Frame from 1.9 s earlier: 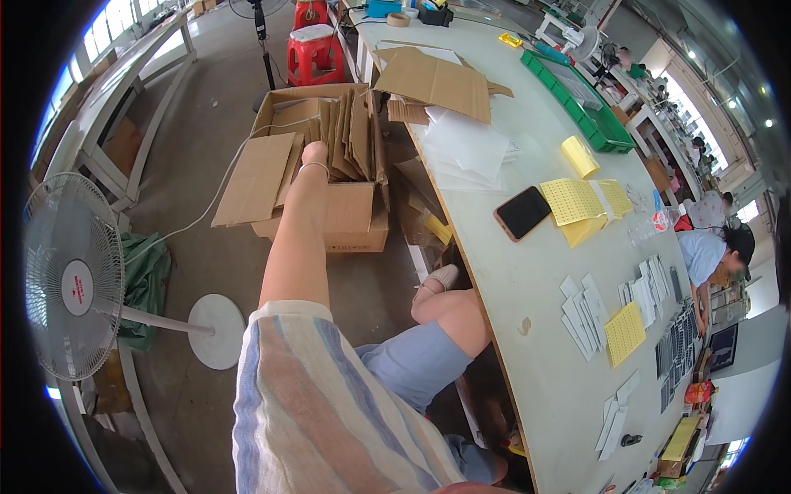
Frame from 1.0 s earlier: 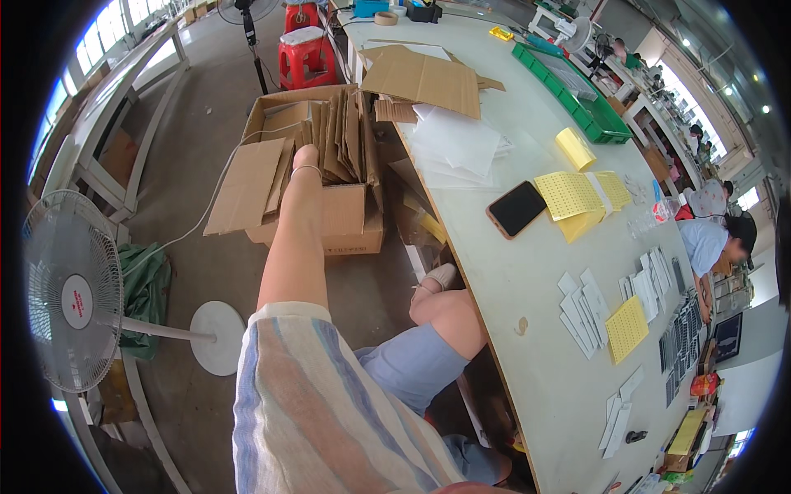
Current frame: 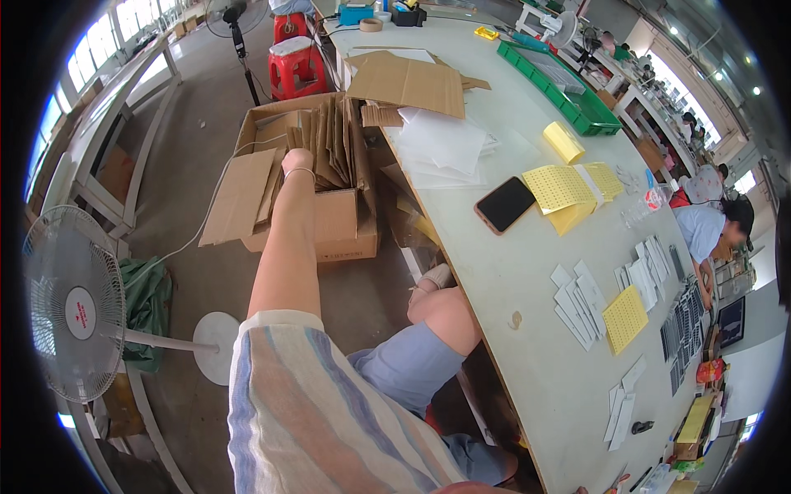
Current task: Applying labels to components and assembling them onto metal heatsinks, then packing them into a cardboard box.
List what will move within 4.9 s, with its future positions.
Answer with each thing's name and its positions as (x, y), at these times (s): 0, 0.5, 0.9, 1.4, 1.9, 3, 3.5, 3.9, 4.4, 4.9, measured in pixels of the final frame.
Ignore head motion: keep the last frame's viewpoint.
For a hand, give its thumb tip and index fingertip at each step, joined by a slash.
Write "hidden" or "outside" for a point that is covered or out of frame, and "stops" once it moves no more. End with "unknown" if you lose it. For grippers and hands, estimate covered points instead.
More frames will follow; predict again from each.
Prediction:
brown cardboard sheet: (295, 140) (294, 132) (307, 41) (600, 321) (592, 449) (562, 492) outside outside outside outside
left hand: (299, 154)/(296, 157) (280, 132)/(275, 137) (303, 66)/(295, 55) (549, 305)/(568, 284) (572, 423)/(587, 411) (534, 475)/(534, 472) (532, 470)/(523, 475) (567, 439)/(557, 445) (564, 431)/(552, 436) (566, 418)/(556, 420)
right hand: (580, 490)/(582, 487) (572, 491)/(577, 485) (573, 489)/(577, 483) (574, 483)/(576, 476) (555, 481)/(555, 474) outside outside outside outside outside

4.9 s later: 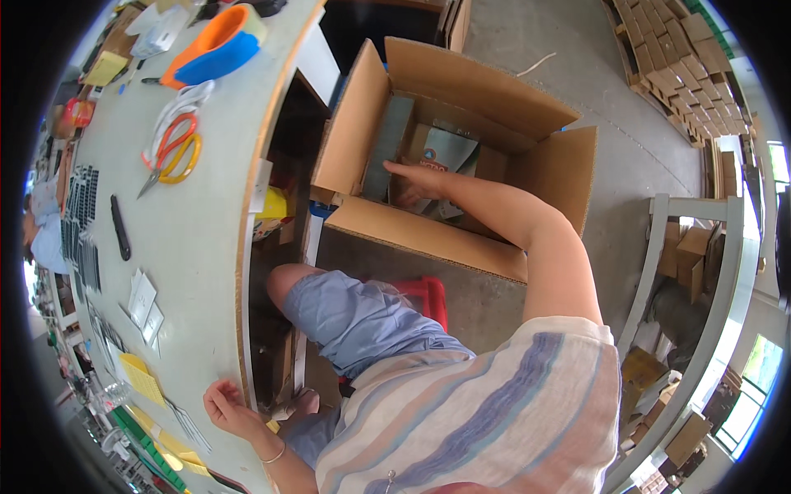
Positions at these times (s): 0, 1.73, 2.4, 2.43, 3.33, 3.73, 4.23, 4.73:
left hand: (211, 389)/(221, 386) (218, 384)/(225, 384) (226, 384)/(234, 384) (226, 381)/(234, 381) (237, 371)/(241, 371) (245, 367)/(247, 365) (217, 395)/(192, 396) (202, 404)/(175, 399)
right hand: (387, 164)/(401, 163) (379, 162)/(383, 169) (378, 154)/(391, 167) (382, 153)/(394, 165) (450, 204)/(452, 197) (321, 246)/(329, 234) (178, 304)/(135, 274) (176, 308)/(147, 288)

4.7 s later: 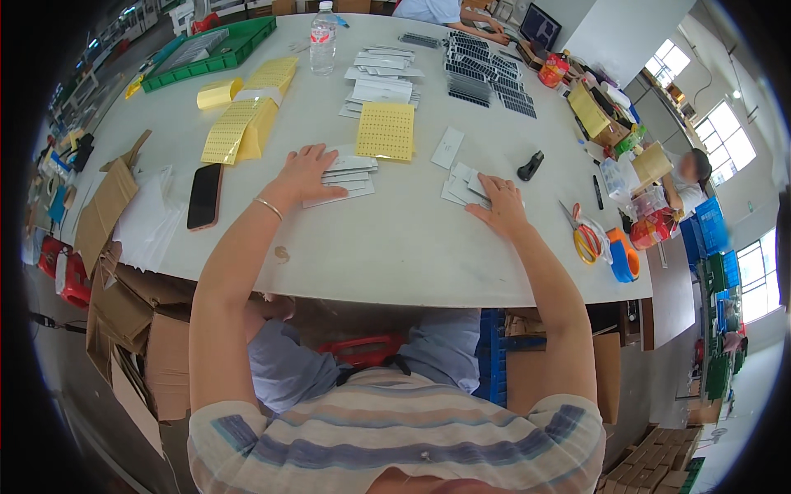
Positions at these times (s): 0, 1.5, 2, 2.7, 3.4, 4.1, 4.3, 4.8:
bunch of white-backed panel strips: (339, 175) (374, 261) (369, 253) (331, 225) (335, 243) (311, 287) (325, 274) (353, 204)
small bunch of white-backed panel strips: (473, 189) (457, 218) (448, 213) (472, 200) (447, 266) (446, 260) (475, 186) (463, 205)
few overlapping white panel strips: hidden (478, 190) (478, 190) (478, 190) (478, 190) (478, 190) (475, 192) (462, 210)
left hand: (343, 198)/(334, 152) (345, 276)/(367, 243) (335, 261)/(371, 234) (321, 236)/(333, 208) (333, 265)/(347, 223) (321, 295)/(344, 284) (332, 275)/(346, 268) (365, 225)/(363, 197)
right hand: (469, 209)/(481, 177) (434, 239)/(444, 222) (426, 241)/(435, 218) (464, 222)/(478, 197) (447, 287)/(439, 252) (462, 259)/(442, 235) (481, 202)/(478, 173) (468, 222)/(469, 198)

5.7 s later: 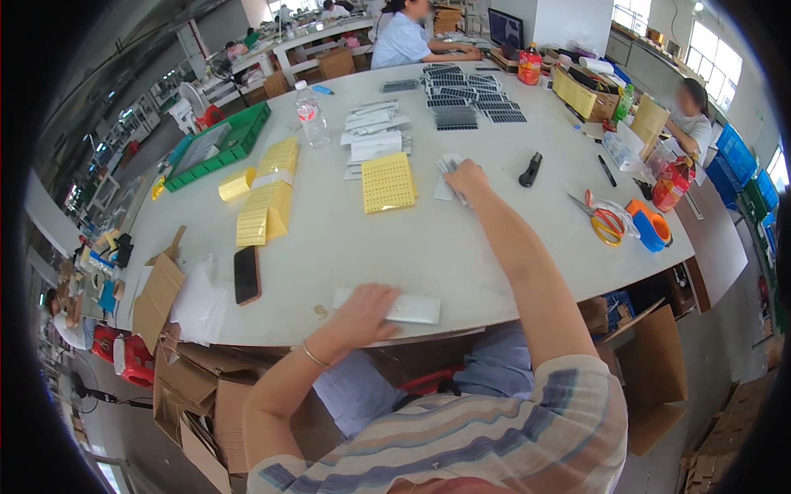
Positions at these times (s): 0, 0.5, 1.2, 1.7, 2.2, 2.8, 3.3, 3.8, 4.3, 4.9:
bunch of white-backed panel strips: (388, 306) (393, 334) (436, 299) (447, 290) (451, 288) (449, 282) (425, 279) (432, 278) (425, 296) (419, 302)
small bunch of white-backed panel strips: (454, 179) (447, 216) (432, 255) (456, 278) (475, 274) (454, 278) (427, 275) (432, 275) (428, 295) (425, 299)
single white panel strip: (446, 180) (442, 219) hidden hidden hidden hidden hidden hidden hidden hidden
left hand: (394, 327)/(398, 291) (392, 342)/(411, 320) (438, 309)/(443, 291) (438, 297)/(438, 242) (438, 303)/(437, 261) (434, 302)/(434, 260) (403, 294)/(379, 238) (418, 293)/(400, 240) (405, 298)/(421, 276) (404, 318)/(422, 293)
right hand: (442, 180)/(464, 172) (459, 235)/(454, 209) (437, 262)/(424, 245) (415, 276)/(409, 269) (508, 292)/(486, 260) (486, 261)/(470, 249) (468, 254)/(455, 243) (467, 258)/(457, 246) (435, 290)/(437, 274) (428, 309)/(433, 272)

